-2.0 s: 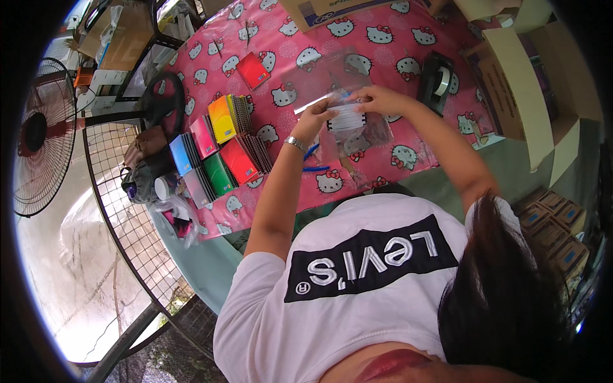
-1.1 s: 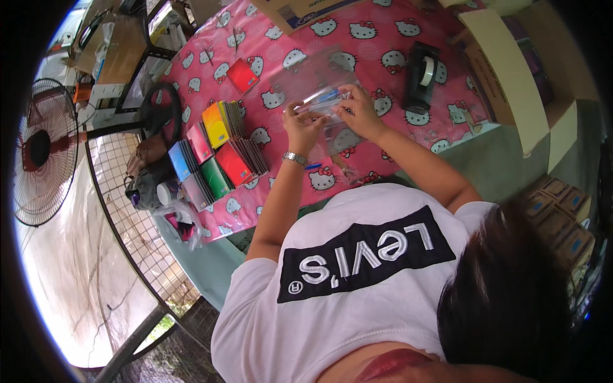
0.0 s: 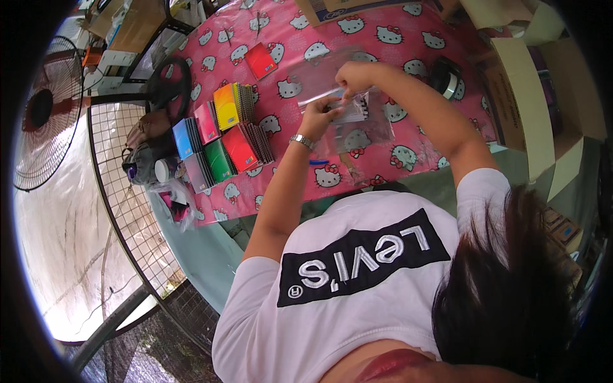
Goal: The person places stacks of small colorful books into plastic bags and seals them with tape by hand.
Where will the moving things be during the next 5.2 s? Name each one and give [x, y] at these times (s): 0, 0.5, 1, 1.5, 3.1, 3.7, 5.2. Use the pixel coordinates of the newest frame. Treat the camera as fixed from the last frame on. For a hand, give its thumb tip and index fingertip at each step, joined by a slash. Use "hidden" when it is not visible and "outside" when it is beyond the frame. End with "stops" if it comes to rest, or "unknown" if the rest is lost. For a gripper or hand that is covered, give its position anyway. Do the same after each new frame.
plastic-wrapped stack of small notebooks: [349, 107] [334, 120] [342, 116] [342, 122] [342, 116] [344, 120] hidden
left hand: [342, 111]/[341, 100] [333, 139]/[336, 137] [340, 126]/[331, 105] [326, 114]/[337, 107] [335, 122]/[333, 108] [331, 112]/[332, 110] [219, 129]/[222, 123]
right hand: [345, 102]/[348, 86] [332, 127]/[316, 100] [357, 126]/[363, 94] [355, 123]/[347, 104] [439, 116]/[439, 117] [333, 114]/[342, 99] [546, 62]/[548, 60]

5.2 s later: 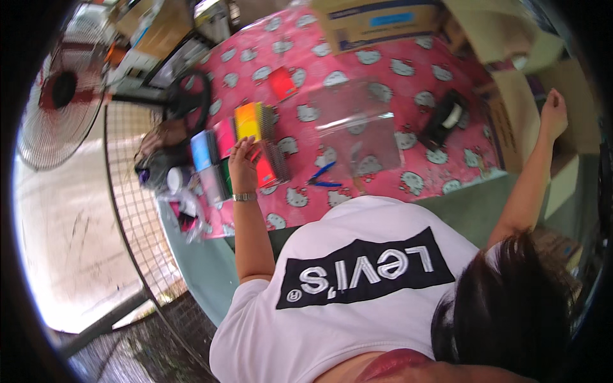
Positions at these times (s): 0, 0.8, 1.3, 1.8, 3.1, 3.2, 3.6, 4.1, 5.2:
stack of colorful spiral notebooks with a blue cover: hidden [213, 153] [197, 149] [227, 173] [261, 212] [267, 215] [276, 218] [260, 222] [352, 158]
left hand: [243, 144]/[246, 139] [209, 159]/[203, 154] [198, 158]/[195, 153] [217, 175]/[221, 169] [252, 214]/[257, 206] [251, 216]/[260, 207] [263, 218]/[273, 207] [236, 234]/[246, 217] [335, 144]/[347, 145]
right hand: [544, 88]/[546, 86] [225, 131]/[230, 119] [197, 154]/[200, 141] [230, 131]/[232, 116] [246, 165]/[239, 158] [252, 195]/[248, 197] [244, 159]/[239, 146] [227, 213]/[217, 200] [366, 169]/[351, 157]

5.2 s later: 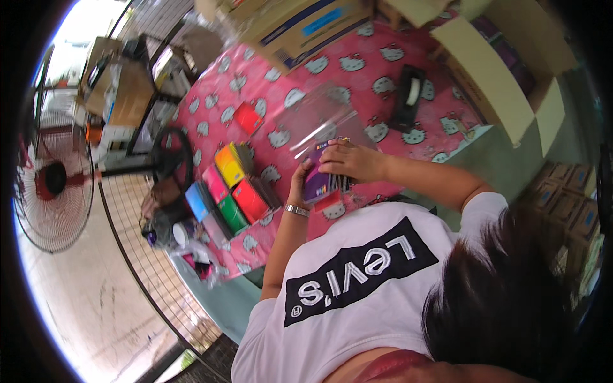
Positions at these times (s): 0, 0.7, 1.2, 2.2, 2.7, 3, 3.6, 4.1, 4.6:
stack of colorful spiral notebooks with a blue cover: [327, 169] [364, 136] [349, 141] [341, 148] [337, 145] [324, 131] stops
clear plastic wrapper: [321, 124] [321, 124] [321, 124] [321, 124] [321, 124] [321, 124] [321, 124] [321, 124] [331, 140]
left hand: [307, 160]/[320, 157] [346, 162]/[335, 138] [350, 164]/[334, 139] [346, 166]/[335, 144] [344, 167]/[334, 143] [313, 133]/[307, 120] [308, 133]/[306, 130] [303, 147]/[301, 147] [325, 178]/[315, 167]
right hand: [343, 175]/[321, 169] [363, 157]/[361, 125] [351, 162]/[352, 130] [349, 159]/[350, 137] [354, 161]/[343, 133] [340, 130]/[345, 129] [343, 127]/[356, 124] [341, 144]/[347, 129] [329, 173]/[324, 165]

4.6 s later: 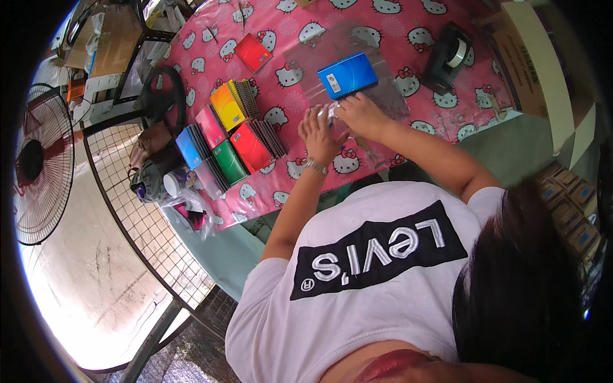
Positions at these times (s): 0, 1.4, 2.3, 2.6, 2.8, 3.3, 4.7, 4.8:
clear plastic wrapper: [351, 85] [349, 76] [347, 78] [349, 76] [347, 77] [354, 81] [351, 66] [348, 71]
left hand: [339, 127]/[329, 114] [368, 110]/[363, 86] [355, 102]/[356, 82] [355, 100]/[357, 81] [353, 101]/[356, 82] [340, 86]/[335, 66] stops
right hand: [344, 122]/[340, 113] [333, 44]/[331, 38] [333, 40]/[329, 38] [330, 34]/[323, 33] [328, 35]/[320, 33] [341, 59]/[329, 54] [372, 57]/[369, 59] [375, 65]/[378, 58]

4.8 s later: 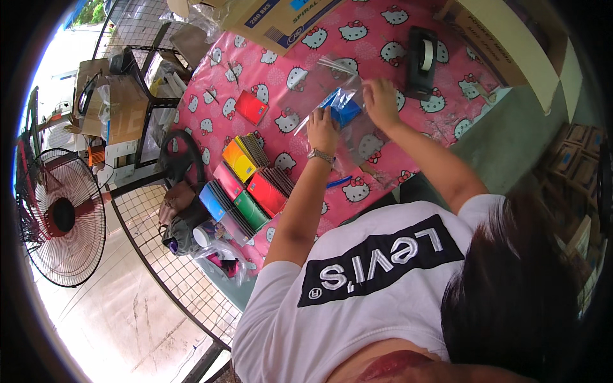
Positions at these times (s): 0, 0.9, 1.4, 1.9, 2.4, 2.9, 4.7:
stack of colorful spiral notebooks with a blue cover: [340, 108] [337, 110] [331, 114] [328, 117] [333, 115] [347, 127] [348, 123]
clear plastic wrapper: [339, 103] [340, 108] [333, 112] [330, 114] [334, 112] [347, 125] [348, 123]
left hand: [332, 120]/[327, 107] [344, 126]/[335, 117] [337, 129]/[331, 116] [345, 133]/[338, 122] [299, 116]/[306, 118] [330, 127]/[339, 115] [340, 131]/[335, 117]
right hand: [360, 92]/[362, 84] [427, 86]/[428, 89] [361, 109]/[362, 109] [343, 117]/[339, 105] [345, 124]/[341, 130] [363, 123]/[351, 108] [425, 106]/[424, 107]

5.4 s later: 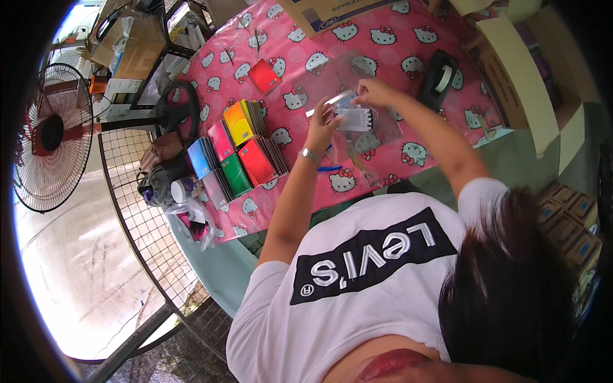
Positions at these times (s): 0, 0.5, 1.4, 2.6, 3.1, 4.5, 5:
left hand: [336, 115]/[329, 102] [351, 138]/[345, 120] [341, 123]/[347, 110] [344, 129]/[341, 121] [343, 124]/[343, 112] [345, 123]/[346, 114] [350, 125]/[347, 118]
right hand: [351, 112]/[353, 95] [375, 140]/[364, 107] [360, 121]/[353, 113] [436, 101]/[434, 103] [399, 98]/[400, 102] [345, 116]/[358, 104] [351, 122]/[354, 102]

